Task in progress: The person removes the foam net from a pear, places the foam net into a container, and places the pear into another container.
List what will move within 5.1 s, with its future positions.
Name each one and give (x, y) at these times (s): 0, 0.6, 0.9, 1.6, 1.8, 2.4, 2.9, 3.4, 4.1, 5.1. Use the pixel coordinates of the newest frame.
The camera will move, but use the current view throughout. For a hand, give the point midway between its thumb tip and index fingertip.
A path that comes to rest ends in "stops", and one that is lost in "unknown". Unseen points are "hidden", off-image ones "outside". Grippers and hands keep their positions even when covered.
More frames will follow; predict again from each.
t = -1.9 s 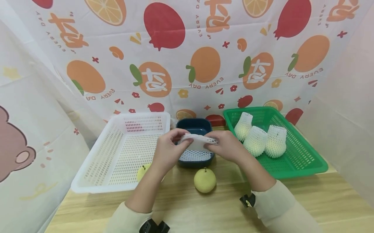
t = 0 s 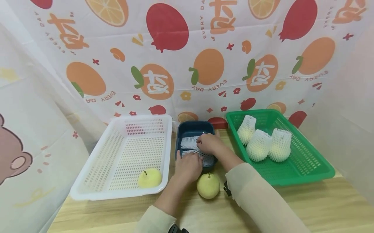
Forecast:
yellow pear: (208, 186) (208, 186) (210, 186) (208, 182) (207, 181) (203, 178) (196, 170) (193, 164) (139, 159) (129, 178)
left hand: (191, 158) (198, 168) (198, 178) (203, 178) (205, 177) (200, 171) (189, 161) (182, 156) (135, 154) (122, 178)
right hand: (188, 145) (195, 164) (196, 174) (199, 175) (198, 174) (195, 169) (189, 165) (182, 162) (128, 161) (129, 173)

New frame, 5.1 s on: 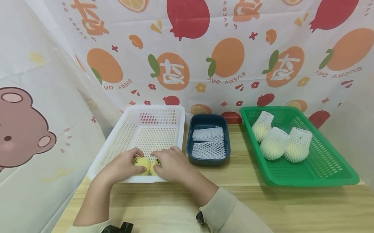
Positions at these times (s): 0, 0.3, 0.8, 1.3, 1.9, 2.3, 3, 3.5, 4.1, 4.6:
yellow pear: (273, 148) (273, 148) (273, 148) (273, 148) (273, 148) (275, 147) (278, 149) (277, 145) (233, 180) (218, 188)
white foam net: (275, 143) (275, 143) (275, 143) (275, 143) (275, 143) (276, 142) (280, 144) (279, 140) (233, 173) (217, 182)
left hand: (135, 164) (135, 164) (137, 160) (155, 144) (238, 156) (261, 163) (261, 163) (257, 148) (231, 174) (213, 184)
right hand: (142, 161) (143, 161) (141, 161) (186, 138) (271, 129) (270, 133) (276, 135) (277, 129) (226, 163) (206, 174)

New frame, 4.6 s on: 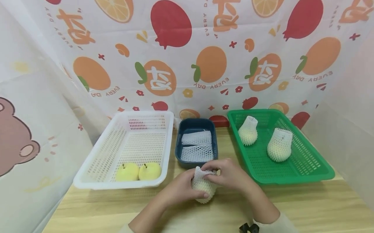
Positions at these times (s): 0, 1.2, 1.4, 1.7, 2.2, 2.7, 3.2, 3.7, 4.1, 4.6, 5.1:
white foam net: (203, 183) (203, 181) (204, 180) (202, 176) (204, 167) (206, 162) (207, 162) (203, 149) (204, 143) (196, 141) (195, 143)
left hand: (200, 186) (198, 177) (198, 175) (196, 170) (192, 166) (192, 169) (204, 163) (183, 138) (178, 137) (191, 151) (192, 156)
right hand: (193, 175) (195, 173) (194, 172) (197, 175) (198, 166) (192, 168) (193, 170) (203, 151) (206, 140) (194, 141) (193, 146)

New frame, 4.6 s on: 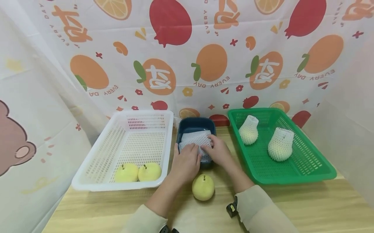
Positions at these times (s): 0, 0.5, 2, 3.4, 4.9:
yellow pear: (203, 188) (203, 188) (203, 188) (207, 171) (175, 148)
left hand: (191, 151) (192, 156) (192, 159) (197, 153) (169, 140)
right hand: (194, 141) (194, 146) (191, 164) (194, 160) (164, 147)

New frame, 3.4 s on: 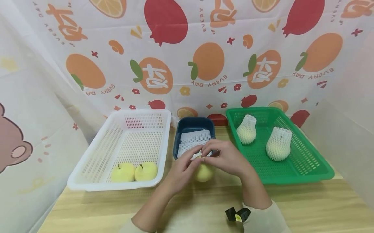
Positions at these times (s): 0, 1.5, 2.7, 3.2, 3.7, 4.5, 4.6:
yellow pear: (203, 171) (171, 147) (118, 153) (118, 156) (119, 158) (115, 160) (115, 160)
left hand: (193, 152) (164, 140) (109, 149) (108, 155) (109, 143) (235, 164) (242, 168)
right hand: (190, 160) (160, 147) (120, 167) (122, 170) (137, 156) (275, 124) (277, 125)

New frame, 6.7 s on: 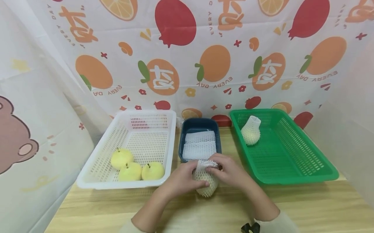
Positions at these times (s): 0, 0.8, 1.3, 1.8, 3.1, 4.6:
white foam net: (206, 177) (208, 178) (207, 173) (207, 171) (193, 164) (202, 145)
left hand: (199, 178) (200, 168) (198, 166) (203, 162) (185, 152) (180, 146)
right hand: (196, 170) (197, 169) (201, 170) (197, 171) (185, 170) (202, 145)

